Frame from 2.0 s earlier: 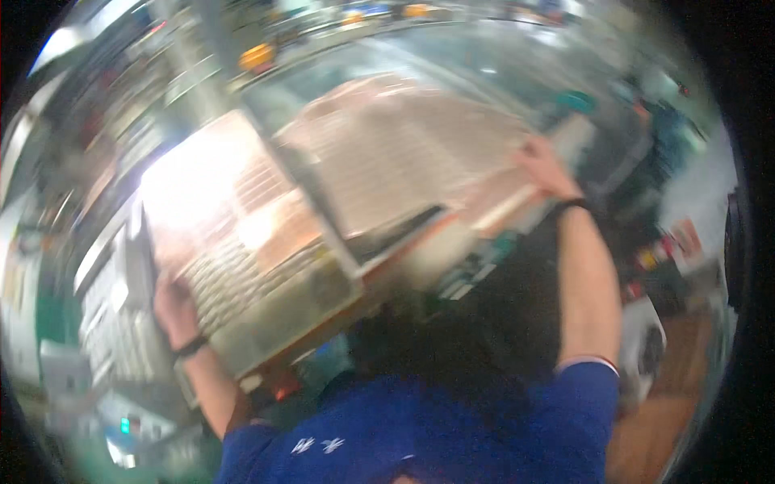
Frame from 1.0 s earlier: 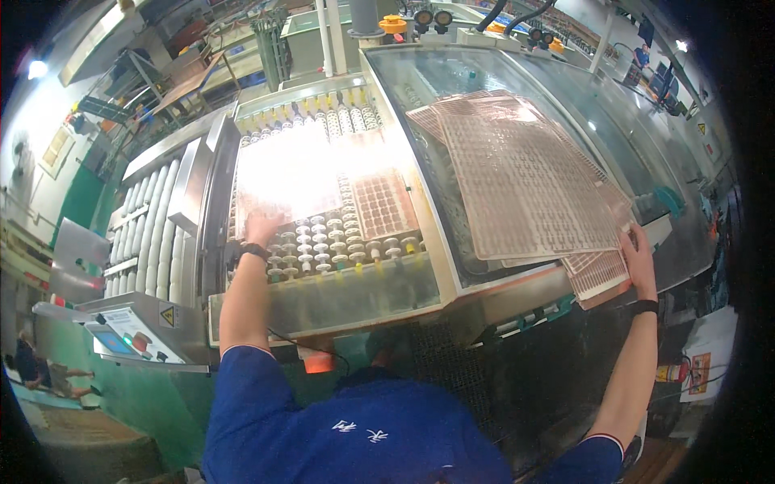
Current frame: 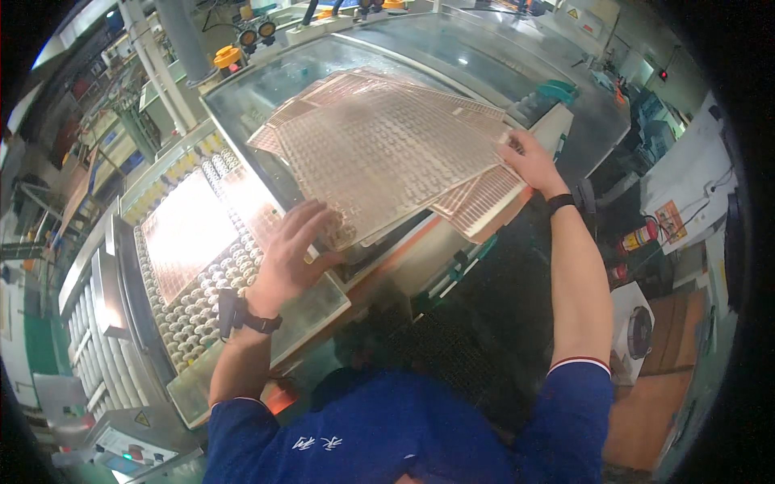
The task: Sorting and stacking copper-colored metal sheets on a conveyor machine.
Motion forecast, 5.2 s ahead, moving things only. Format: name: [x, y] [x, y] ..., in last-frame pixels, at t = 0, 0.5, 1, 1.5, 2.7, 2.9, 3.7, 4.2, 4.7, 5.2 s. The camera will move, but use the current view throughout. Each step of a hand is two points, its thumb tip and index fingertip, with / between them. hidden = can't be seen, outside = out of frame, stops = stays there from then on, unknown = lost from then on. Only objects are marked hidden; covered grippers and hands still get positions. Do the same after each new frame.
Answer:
copper sheet with fine grid pattern: [381, 160] [375, 136] [321, 174] [315, 179] [307, 182] [306, 182] [319, 179] [316, 182] [320, 174] [310, 182]
left hand: [328, 251]/[328, 211] [274, 204]/[278, 190] [233, 276]/[223, 254] [245, 271]/[248, 256] [251, 270]/[257, 258] [251, 270]/[256, 260] [244, 271]/[250, 265] [242, 271]/[247, 266] [236, 275]/[241, 262] [240, 280]/[245, 263]
right hand: [503, 149]/[513, 134] [496, 147]/[509, 134] [498, 147]/[509, 134] [504, 148]/[513, 133] [506, 143]/[512, 131] [505, 145]/[511, 132] [508, 138]/[508, 132] [504, 140]/[505, 135] [499, 119]/[512, 111] [481, 118]/[495, 116]

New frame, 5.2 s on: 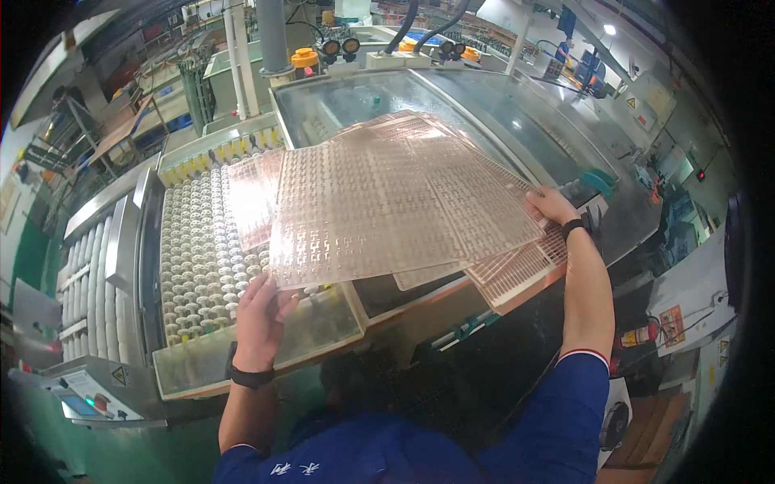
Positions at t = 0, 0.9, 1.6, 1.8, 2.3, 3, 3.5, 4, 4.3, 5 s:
copper sheet with fine grid pattern: [363, 212] [348, 219] [343, 215] [350, 204] [231, 211] [226, 249] [246, 253] stops
copper sheet with fine grid pattern: [478, 212] [478, 212] [478, 212] [478, 212] [478, 212] [478, 212] [478, 212] [433, 199] [396, 200] [371, 208]
left hand: [269, 282]/[278, 267] [276, 282]/[280, 272] [270, 262]/[276, 251] [271, 251]/[278, 237] [163, 286]/[160, 276] [187, 307]/[189, 306] [259, 282]/[250, 264] [376, 260]/[386, 250] [294, 251]/[302, 241] [286, 275]/[289, 262]
right hand: [529, 195]/[540, 195] [536, 216]/[539, 212] [531, 215]/[540, 206] [533, 217]/[545, 209] [533, 215]/[545, 209] [534, 213]/[547, 204] [536, 216]/[546, 210] [539, 206]/[540, 209] [536, 213]/[543, 210] [537, 212]/[547, 205]

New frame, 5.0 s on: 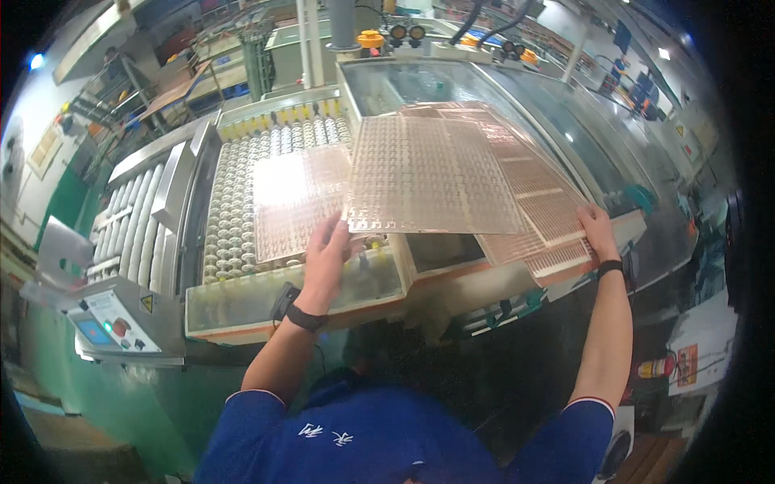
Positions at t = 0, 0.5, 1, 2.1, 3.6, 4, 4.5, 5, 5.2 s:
copper sheet with fine grid pattern: [430, 175] [427, 176] [422, 176] [416, 178] [413, 175] [417, 176] [367, 167] [265, 178] [269, 183]
left hand: [342, 224]/[345, 215] [358, 227]/[368, 217] [342, 221]/[348, 214] [306, 217]/[310, 211] [319, 226]/[323, 221] [337, 228]/[341, 221] [292, 217]/[295, 203] [221, 219]/[224, 211] [221, 223]/[223, 222]
right hand: [581, 209]/[590, 207] [583, 209]/[598, 207] [582, 211]/[595, 211] [580, 205]/[586, 219] [580, 217]/[579, 230] [584, 217]/[592, 224] [566, 218]/[577, 210] stops

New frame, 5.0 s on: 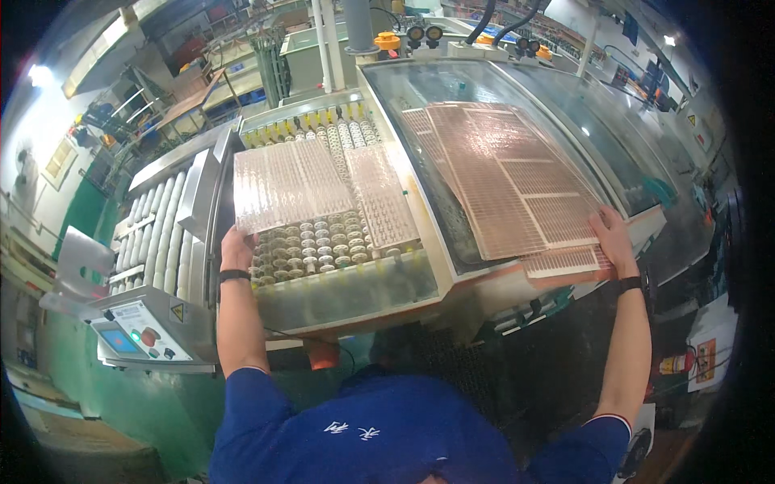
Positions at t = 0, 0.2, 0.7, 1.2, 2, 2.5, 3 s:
copper sheet with fine grid pattern: [288, 184] [290, 188] [302, 177] [307, 171] [361, 173] stops
copper sheet with slotted panels: [509, 179] [509, 179] [509, 179] [509, 179] [500, 174] [502, 156] [438, 183]
left hand: [245, 227]/[247, 219] [244, 230]/[245, 229] [298, 218]/[275, 210] [317, 203]/[296, 192] [462, 221]/[472, 214] [425, 151]/[432, 147] [339, 249]/[346, 218]

